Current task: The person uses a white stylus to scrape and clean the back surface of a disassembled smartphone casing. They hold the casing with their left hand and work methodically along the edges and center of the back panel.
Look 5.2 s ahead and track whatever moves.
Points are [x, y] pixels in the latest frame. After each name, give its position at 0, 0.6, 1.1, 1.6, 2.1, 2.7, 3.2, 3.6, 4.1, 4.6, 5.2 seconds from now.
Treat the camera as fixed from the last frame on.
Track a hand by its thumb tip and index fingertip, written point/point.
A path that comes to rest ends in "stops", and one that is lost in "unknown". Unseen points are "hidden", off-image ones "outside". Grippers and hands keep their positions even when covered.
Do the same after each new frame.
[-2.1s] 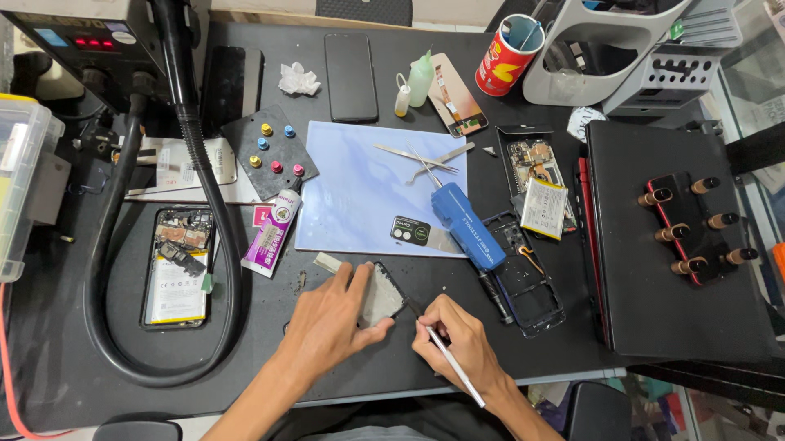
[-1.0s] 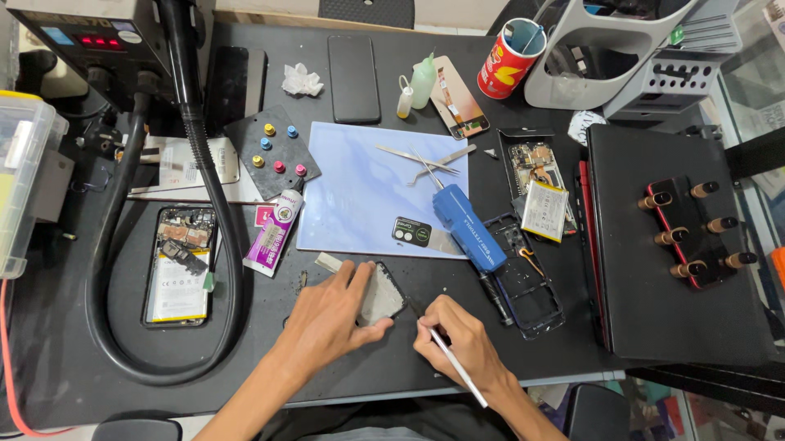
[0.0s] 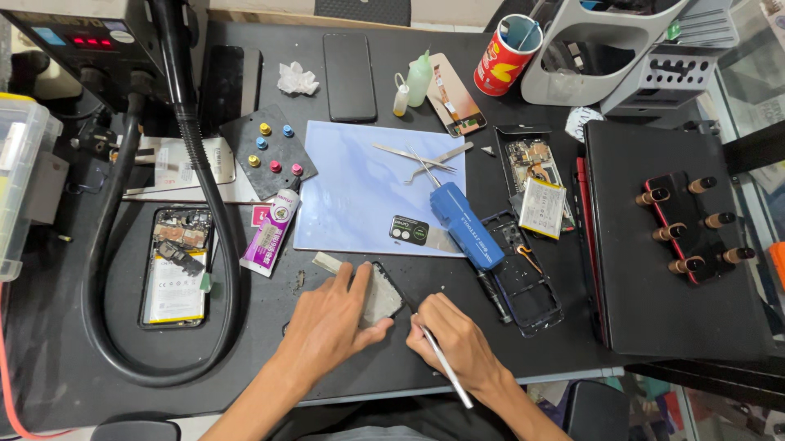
white stylus scraper: [443, 360] [446, 357] [460, 349] [460, 347] [463, 351] [459, 345] [463, 343] [460, 341] [452, 340] [443, 352] [442, 351]
right hand: [415, 329]/[423, 323] [415, 326]/[424, 320] [419, 318]/[432, 314] [419, 317]/[431, 314] [420, 318]/[431, 317] [419, 316]/[430, 315] [419, 314]/[430, 313] [420, 313]/[430, 311] [413, 310]/[425, 305] [411, 326]/[417, 319] [408, 319]/[416, 313]

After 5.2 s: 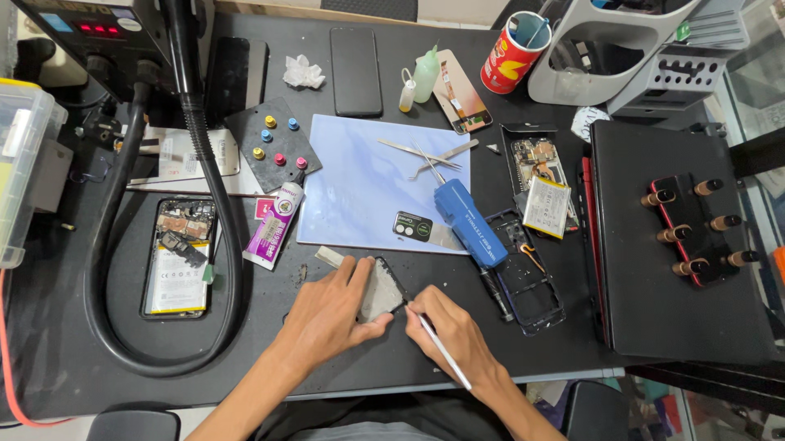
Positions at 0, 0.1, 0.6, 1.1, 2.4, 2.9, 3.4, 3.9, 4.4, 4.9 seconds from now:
right hand: [408, 316]/[417, 309] [407, 315]/[415, 307] [415, 328]/[424, 320] [413, 327]/[421, 317] [412, 321]/[424, 315] [412, 315]/[421, 310] [413, 313]/[421, 307] [418, 304]/[428, 299] [423, 315]/[419, 278] [414, 325]/[424, 320]

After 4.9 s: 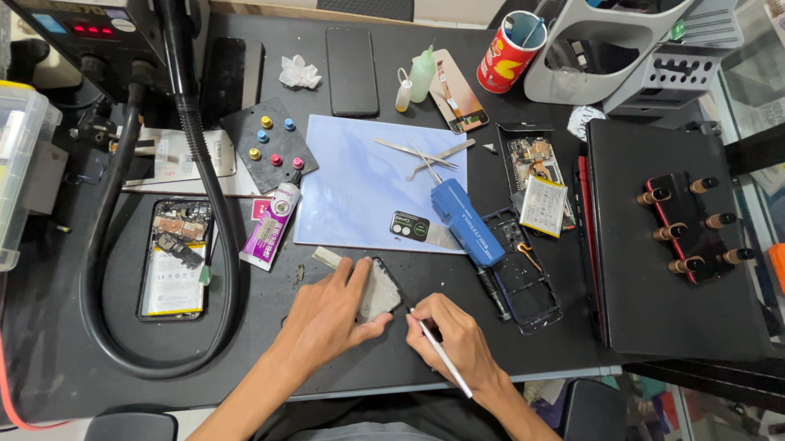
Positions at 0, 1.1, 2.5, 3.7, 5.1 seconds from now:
white stylus scraper: [442, 353] [428, 337] [457, 336] [439, 332] [427, 320]
right hand: [411, 324]/[420, 319] [402, 311]/[413, 306] [417, 308]/[427, 304] [409, 308]/[417, 298] [403, 302]/[408, 291]

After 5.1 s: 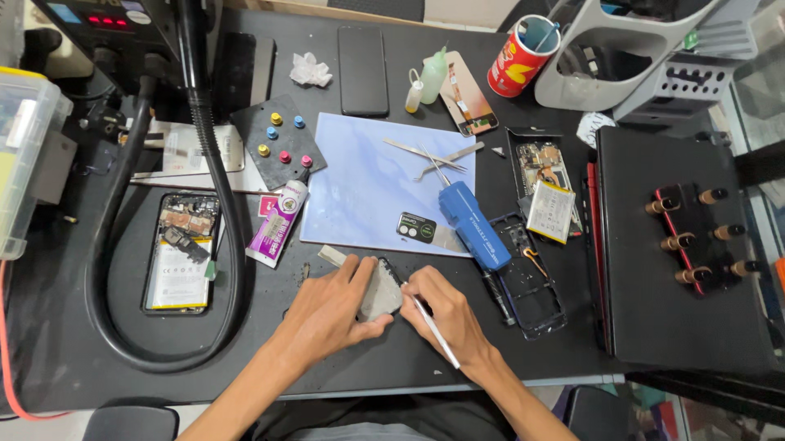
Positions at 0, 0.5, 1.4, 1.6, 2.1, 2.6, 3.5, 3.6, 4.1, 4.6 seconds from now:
white stylus scraper: [429, 322] [432, 328] [428, 317] [434, 329] [436, 343] [430, 332] [426, 329] [428, 333] [424, 323] [429, 330]

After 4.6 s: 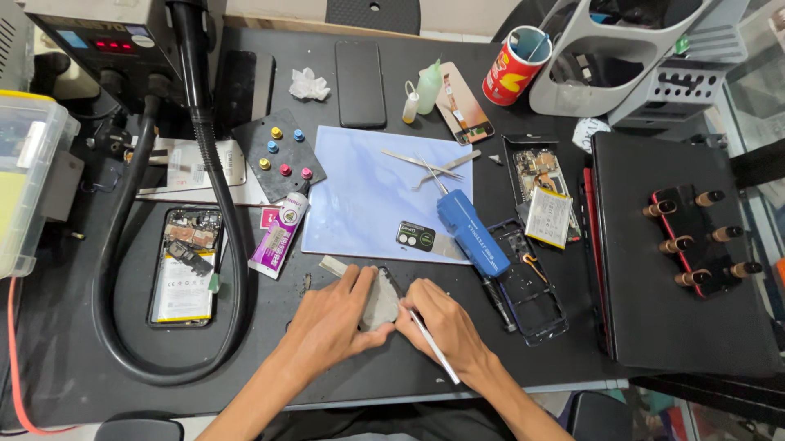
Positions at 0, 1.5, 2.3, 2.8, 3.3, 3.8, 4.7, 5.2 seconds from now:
left hand: [388, 331]/[368, 273] [391, 332]/[371, 272] [390, 332]/[368, 273] [391, 332]/[369, 274] [391, 330]/[369, 272] [390, 330]/[369, 275] [397, 345]/[370, 287] [386, 342]/[370, 284]

